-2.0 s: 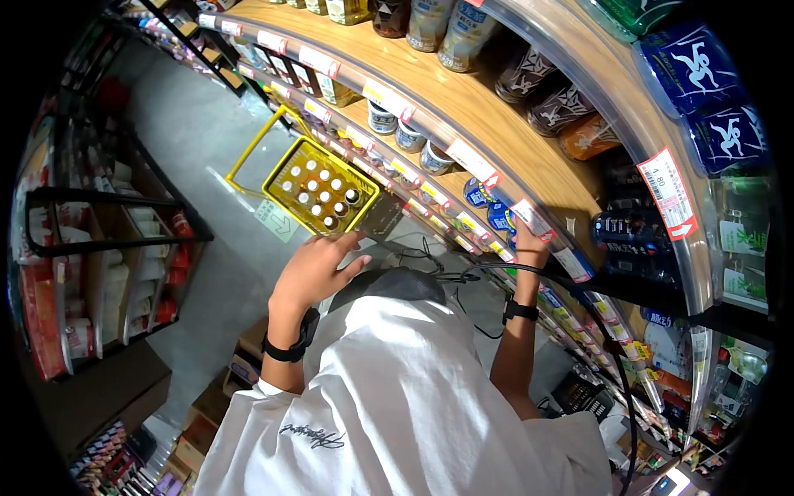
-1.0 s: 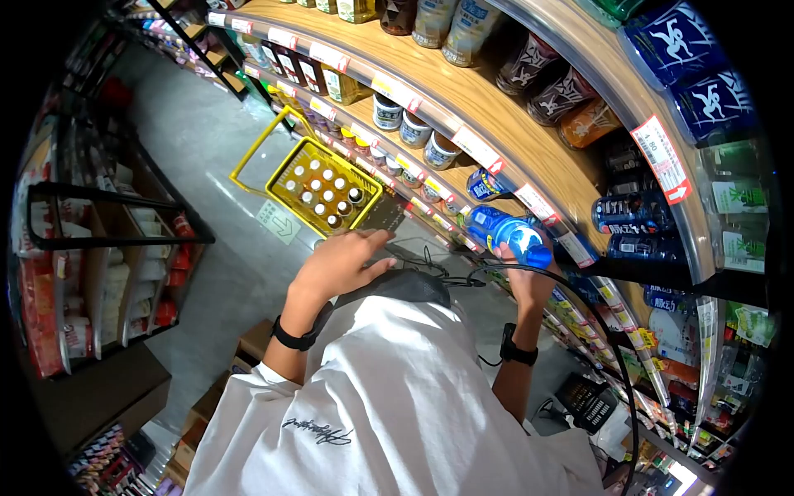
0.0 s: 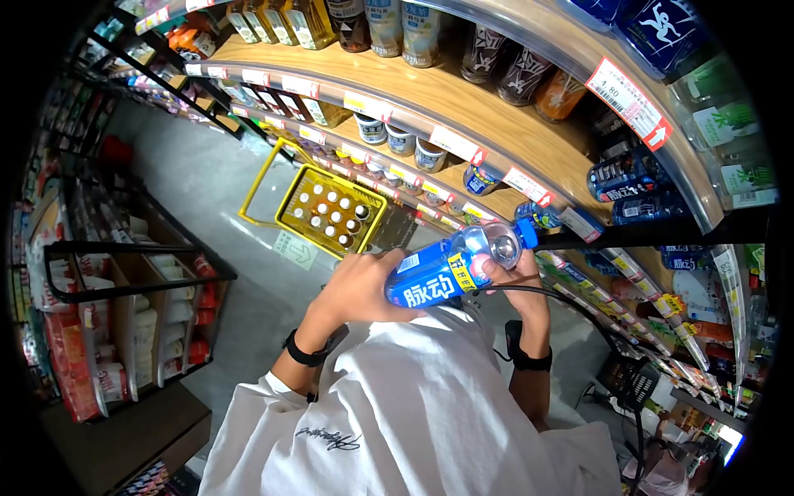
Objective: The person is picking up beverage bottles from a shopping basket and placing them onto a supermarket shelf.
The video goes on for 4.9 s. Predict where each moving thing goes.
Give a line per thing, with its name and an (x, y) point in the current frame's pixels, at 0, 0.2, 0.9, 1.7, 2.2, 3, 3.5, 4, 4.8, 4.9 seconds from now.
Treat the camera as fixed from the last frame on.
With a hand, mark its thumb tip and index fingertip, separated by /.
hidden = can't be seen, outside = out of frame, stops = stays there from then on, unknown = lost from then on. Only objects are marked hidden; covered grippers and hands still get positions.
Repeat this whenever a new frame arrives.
blue Mizone drink bottle: (457, 264) (467, 257) (498, 204) (491, 196) (465, 189) stops
blue Mizone drink bottle: (481, 180) (481, 180) (481, 180) (481, 180) (478, 179) (427, 202) (307, 250) (278, 257) (297, 241) (306, 238)
left hand: (414, 313)/(403, 267) (425, 275)/(421, 231) (373, 264)/(368, 248) (374, 256)/(369, 240) (328, 248)/(325, 234) (278, 227)/(282, 207) (261, 279)/(284, 240) (242, 274)/(268, 265) (269, 268)/(280, 217) (279, 255)/(288, 206)
right hand: (481, 257)/(485, 233) (473, 276)/(497, 226) (500, 219)/(528, 195) (507, 195)/(530, 192) (480, 167)/(495, 160) (403, 202)/(444, 178) (304, 206)/(326, 199) (274, 215)/(301, 193) (258, 254)/(309, 187) (271, 252)/(316, 199)

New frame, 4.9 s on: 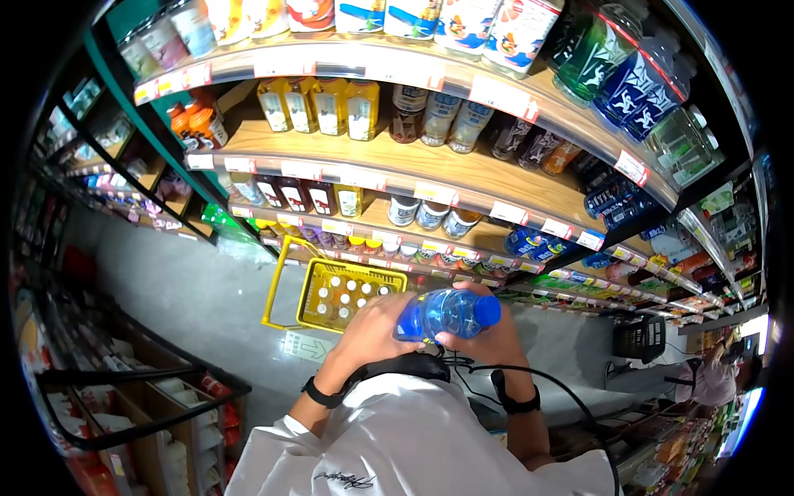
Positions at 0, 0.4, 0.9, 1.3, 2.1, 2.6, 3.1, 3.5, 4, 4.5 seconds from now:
blue Mizone drink bottle: (444, 316) (495, 258) (511, 240) (506, 234) (492, 234) hidden hidden hidden hidden hidden
yellow tea bottle with green neck label: (274, 105) (274, 105) (274, 105) (274, 105) (271, 106) (260, 117) (340, 195) (394, 220) (408, 205) (355, 188)
left hand: (424, 340)/(417, 294) (395, 313)/(387, 295) (415, 283)/(406, 272) (421, 271)/(412, 262) (281, 113)/(248, 94) (279, 119)/(250, 108) (361, 215)/(333, 176) (412, 226)/(384, 207) (418, 222)/(390, 196) (362, 194)/(353, 170)
right hand: (440, 334)/(461, 279) (488, 277)/(504, 245) (504, 248)/(521, 228) (507, 231)/(518, 232) (479, 261)/(489, 250) (487, 273)/(489, 266) (430, 230)/(427, 220) (402, 269)/(385, 233) (402, 238)/(407, 203) (422, 233)/(412, 206)

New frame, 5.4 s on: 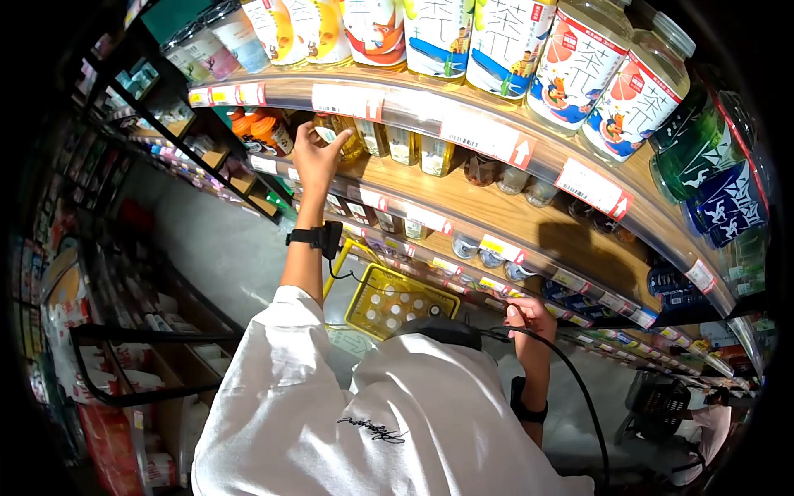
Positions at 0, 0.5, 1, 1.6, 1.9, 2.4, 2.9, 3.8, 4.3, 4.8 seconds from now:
tea bottle with light blue label: (541, 191) (541, 191) (541, 191) (541, 191) (545, 186) (547, 221) (522, 270) (499, 269) (557, 204) (557, 176)
left hand: (350, 127)/(320, 120) (351, 142)/(328, 125) (356, 131)/(334, 113) (354, 133)/(338, 118) (354, 135)/(332, 122) (353, 136)/(333, 121) (454, 278)/(463, 225) (462, 310)/(470, 277) (418, 282)/(423, 271) (380, 285)/(386, 274)
right hand: (509, 305)/(510, 298) (509, 300)/(510, 297) (510, 291)/(511, 287) (540, 217)/(559, 201) (534, 183)/(558, 165) (531, 228)/(559, 208) (500, 281)/(529, 249) (482, 295)/(502, 261) (539, 213)/(570, 194) (543, 181)/(568, 162)

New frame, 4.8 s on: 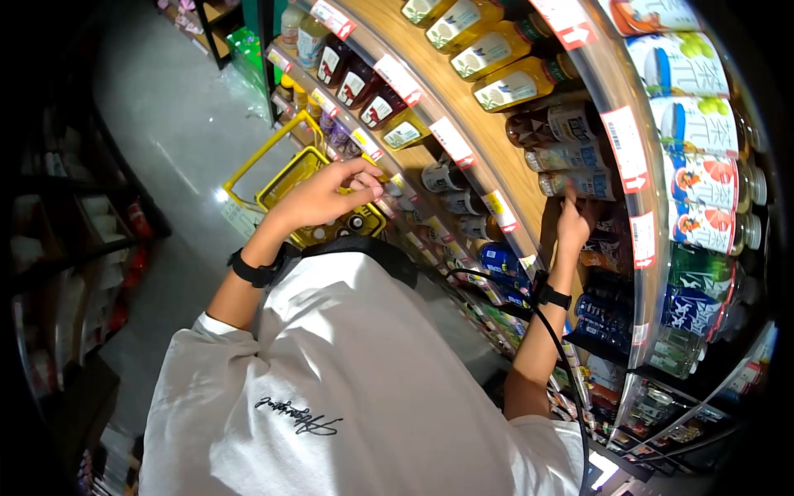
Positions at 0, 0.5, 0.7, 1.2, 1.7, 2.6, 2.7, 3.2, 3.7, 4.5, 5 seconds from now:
amber tea bottle with white label: (479, 228) (479, 228) (479, 228) (477, 228) (482, 244) (499, 270) (489, 271) (482, 258) (491, 244) (480, 227) hidden
left hand: (377, 189)/(383, 179) (352, 198)/(355, 188) (346, 200)/(345, 192) (363, 209)/(360, 201) (377, 225)/(380, 209) (458, 287)/(479, 240) (443, 273)/(468, 227) (392, 213)/(397, 189) (380, 207)/(377, 184) (346, 219)/(341, 195) (297, 216)/(295, 196)
right hand: (565, 180)/(588, 179) (556, 206)/(576, 206) (488, 233)/(501, 231) (490, 222)/(508, 217) (497, 249)/(497, 237) (510, 279)/(529, 255) (494, 297)/(524, 259) (464, 272)/(490, 251) (481, 247)/(505, 239) (481, 231)/(497, 232) (474, 209)/(483, 206)

